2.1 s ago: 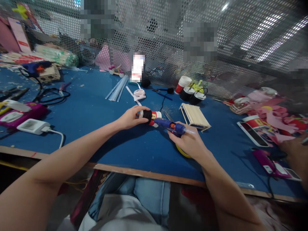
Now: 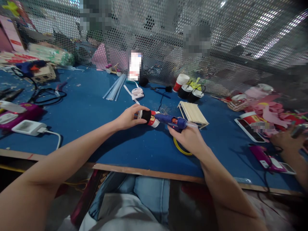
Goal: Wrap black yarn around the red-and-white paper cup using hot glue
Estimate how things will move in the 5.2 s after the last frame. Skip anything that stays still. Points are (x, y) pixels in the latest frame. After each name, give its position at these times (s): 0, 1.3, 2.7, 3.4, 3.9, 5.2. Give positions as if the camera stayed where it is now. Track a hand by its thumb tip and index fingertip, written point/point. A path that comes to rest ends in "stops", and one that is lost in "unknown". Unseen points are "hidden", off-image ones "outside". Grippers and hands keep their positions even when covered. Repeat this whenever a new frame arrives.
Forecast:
red-and-white paper cup wrapped in black yarn: (149, 118) (151, 121) (150, 117) (154, 127) (154, 126) (158, 127)
blue hot glue gun: (175, 122) (177, 119) (201, 103) (198, 113) stops
left hand: (146, 121)/(150, 111) (146, 125)/(152, 115) (146, 121)/(149, 110) (148, 131)/(156, 122) (146, 129)/(156, 123) (151, 132)/(154, 118)
right hand: (171, 127)/(170, 127) (170, 124)/(178, 133) (199, 105)/(202, 112) (157, 103)/(150, 121) (155, 112)/(156, 118) (159, 109)/(160, 108)

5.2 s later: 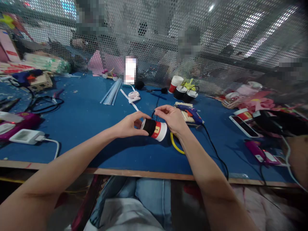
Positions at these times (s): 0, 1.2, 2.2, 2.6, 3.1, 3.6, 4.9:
red-and-white paper cup wrapped in black yarn: (154, 129) (153, 123) (149, 118) (151, 122) (153, 128) (150, 124) (146, 121)
blue hot glue gun: (193, 113) (193, 113) (193, 113) (193, 113) (193, 113) (193, 113) (173, 120)
left hand: (148, 134)/(150, 120) (148, 128)/(147, 116) (145, 125)/(145, 110) (145, 129)/(149, 115) (148, 131)/(154, 119) (146, 127)/(149, 117) (142, 120)/(145, 113)
right hand: (155, 112)/(156, 110) (160, 105)/(157, 109) (152, 114)/(155, 116) (155, 111)/(154, 114) (155, 109)/(147, 117) unknown

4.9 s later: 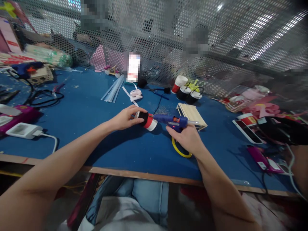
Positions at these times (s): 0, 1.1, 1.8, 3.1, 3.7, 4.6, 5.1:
blue hot glue gun: (175, 122) (170, 127) (172, 126) (176, 124) (176, 120) (175, 124) (173, 127)
left hand: (143, 120)/(146, 113) (143, 120)/(146, 112) (143, 122)/(147, 114) (142, 125)/(148, 117) stops
right hand: (168, 126)/(169, 128) (167, 131)/(167, 132) (168, 131)/(166, 132) (171, 129)/(172, 132) (170, 126)/(174, 130) (171, 130)/(173, 135) (170, 132)/(173, 137)

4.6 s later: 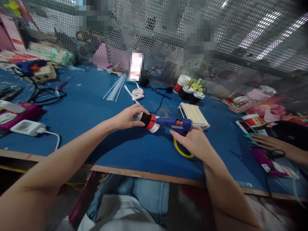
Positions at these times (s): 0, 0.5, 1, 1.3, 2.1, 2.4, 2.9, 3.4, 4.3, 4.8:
red-and-white paper cup wrapped in black yarn: (149, 121) (149, 121) (149, 120) (149, 120) (149, 120) (150, 121) (154, 127) (153, 125) (158, 131) (159, 130)
blue hot glue gun: (178, 124) (176, 126) (173, 128) (173, 128) (206, 105) (198, 113) (201, 116) stops
black yarn strand: (161, 105) (161, 105) (161, 105) (161, 105) (161, 105) (161, 105) (159, 107) (163, 112) stops
left hand: (144, 124)/(149, 115) (145, 124)/(149, 115) (146, 123)/(148, 114) (146, 123)/(148, 114) (145, 123)/(148, 113) (145, 124)/(149, 114) (146, 130)/(153, 122) (148, 126)/(151, 115) (151, 136)/(156, 123) (151, 136)/(159, 124)
right hand: (173, 130)/(175, 135) (172, 131)/(175, 137) (171, 132)/(171, 133) (171, 132)/(171, 134) (201, 108)/(203, 115) (197, 113)/(202, 116) (155, 108)/(150, 118) (164, 106)/(164, 111) (162, 108)/(164, 114) (158, 112)/(161, 119)

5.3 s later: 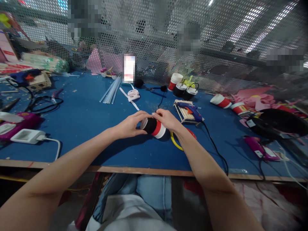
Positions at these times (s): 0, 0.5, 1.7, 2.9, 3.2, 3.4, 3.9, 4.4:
red-and-white paper cup wrapped in black yarn: (154, 127) (153, 128) (154, 126) (151, 125) (151, 124) (151, 123) (147, 119) (147, 119)
blue hot glue gun: (193, 110) (193, 110) (193, 110) (191, 109) (193, 105) (189, 100) (174, 109) (175, 115)
black yarn strand: (158, 109) (158, 109) (158, 108) (159, 101) stops
left hand: (147, 132)/(154, 118) (150, 126)/(148, 119) (148, 131)/(153, 118) (145, 130)/(151, 117) (145, 130)/(150, 117) (145, 129)/(149, 116) (144, 123)/(146, 113) (143, 122)/(145, 112)
right hand: (152, 114)/(156, 118) (150, 115)/(155, 119) (154, 112)/(157, 116) (191, 113)/(192, 114) (191, 111)/(195, 107) (185, 110)/(186, 107) (167, 117)/(170, 120) (167, 122)/(172, 128)

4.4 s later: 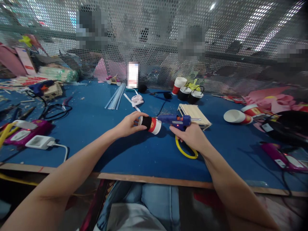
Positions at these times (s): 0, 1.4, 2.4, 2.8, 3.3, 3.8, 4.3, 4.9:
blue hot glue gun: (179, 121) (173, 128) (175, 127) (177, 126) (178, 124) (178, 124) (178, 123) (175, 128)
right hand: (170, 127)/(176, 134) (172, 132)/(172, 134) (173, 130)/(170, 133) (173, 130)/(172, 134) (172, 130)/(181, 139) (172, 130)/(181, 139) (172, 129)/(179, 137) (172, 132)/(173, 136)

